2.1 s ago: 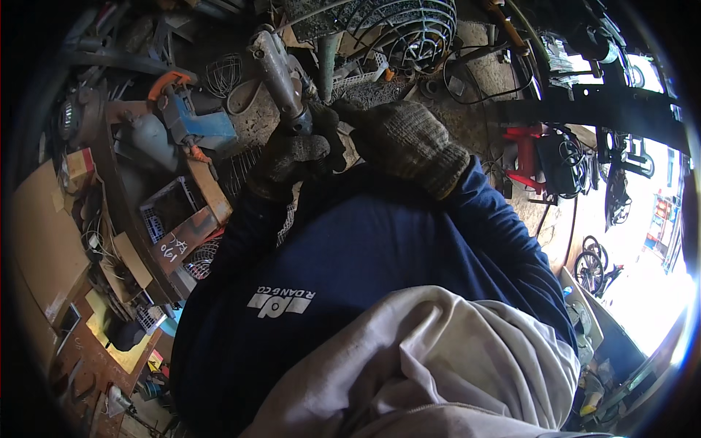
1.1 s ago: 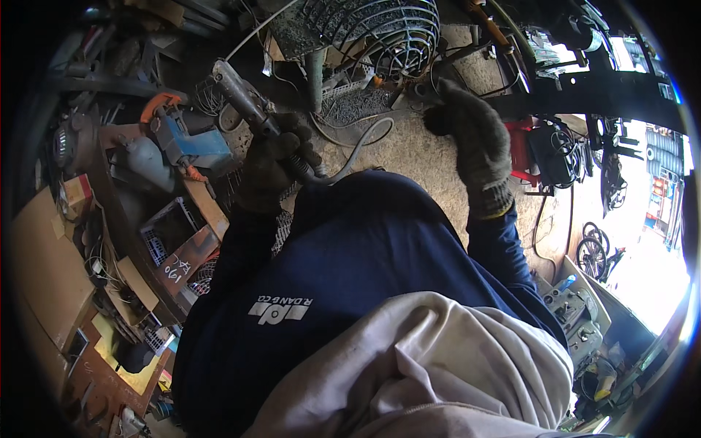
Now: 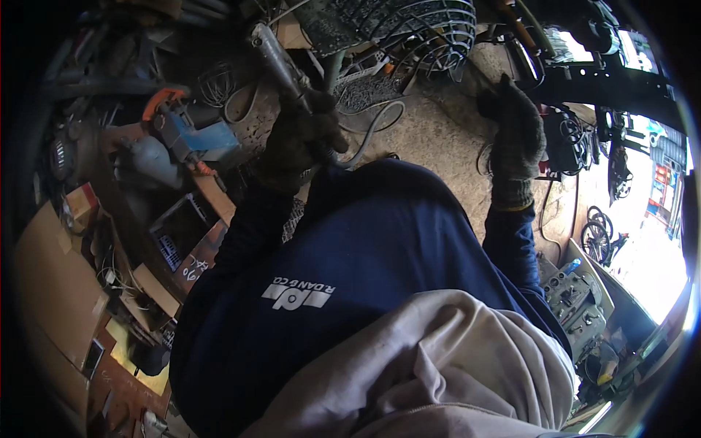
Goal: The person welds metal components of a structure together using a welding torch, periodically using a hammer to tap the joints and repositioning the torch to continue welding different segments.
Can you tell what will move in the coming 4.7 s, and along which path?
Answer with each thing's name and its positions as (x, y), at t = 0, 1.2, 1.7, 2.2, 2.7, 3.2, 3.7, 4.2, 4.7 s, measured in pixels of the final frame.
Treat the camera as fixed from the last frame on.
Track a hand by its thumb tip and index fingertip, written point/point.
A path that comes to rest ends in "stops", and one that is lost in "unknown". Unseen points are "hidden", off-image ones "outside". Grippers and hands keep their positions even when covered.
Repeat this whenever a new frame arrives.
welding electrode holder with rod: (280, 69) (272, 77) (274, 81) (271, 76) (259, 75) (268, 64) (283, 62) (279, 69) (295, 102)
thin metal chipping hammer: (478, 71) (487, 75) (486, 80) (495, 84) (493, 76) (496, 77) (503, 91) (489, 90) (477, 87)
left hand: (327, 125)/(333, 100) (313, 130)/(324, 99) (322, 134)/(327, 104) (310, 120)/(328, 98) (248, 110)/(323, 81) (271, 103)/(327, 90) (327, 112)/(335, 93) (324, 112)/(332, 96) (342, 133)/(344, 148)
right hand: (509, 102)/(504, 84) (528, 113)/(523, 93) (528, 120)/(525, 100) (534, 123)/(528, 100) (536, 118)/(530, 96) (542, 117)/(524, 95) (538, 127)/(531, 106) (532, 123)/(522, 104) (526, 122)/(506, 97)

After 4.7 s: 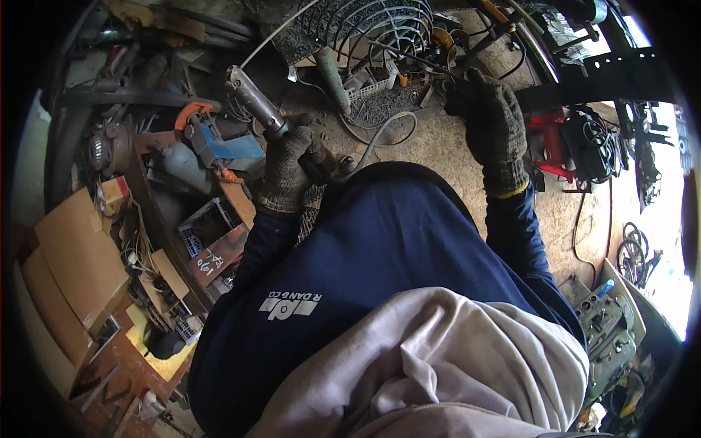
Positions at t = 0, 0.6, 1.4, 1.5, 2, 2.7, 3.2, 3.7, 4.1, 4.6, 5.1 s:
welding electrode holder with rod: (260, 104) (255, 113) (278, 67) (277, 67) (302, 47) (277, 60) (262, 69) (272, 78) (279, 62) (270, 68) (281, 64)
thin metal chipping hammer: (429, 67) (418, 93) (410, 82) (413, 80) (426, 66) (421, 78) (419, 73) (404, 60) (440, 67) (434, 74) (432, 58)
left hand: (301, 126)/(307, 140) (313, 126)/(309, 110) (331, 86)/(319, 76) (334, 81)/(320, 71) (338, 63)/(319, 60) (329, 68)/(308, 60) (324, 79)/(302, 69) (324, 88)/(309, 80) (331, 73)/(317, 70) (325, 71)/(308, 63) (328, 72)/(308, 65)
right hand: (489, 92)/(467, 72) (444, 136)/(428, 130) (426, 113)/(424, 120) (431, 112)/(429, 120) (442, 101)/(441, 108) (444, 109)/(439, 115) (445, 103)/(439, 101) (434, 90)/(432, 90) (451, 95)/(448, 98) (464, 102)/(458, 101) (463, 91)/(458, 90)

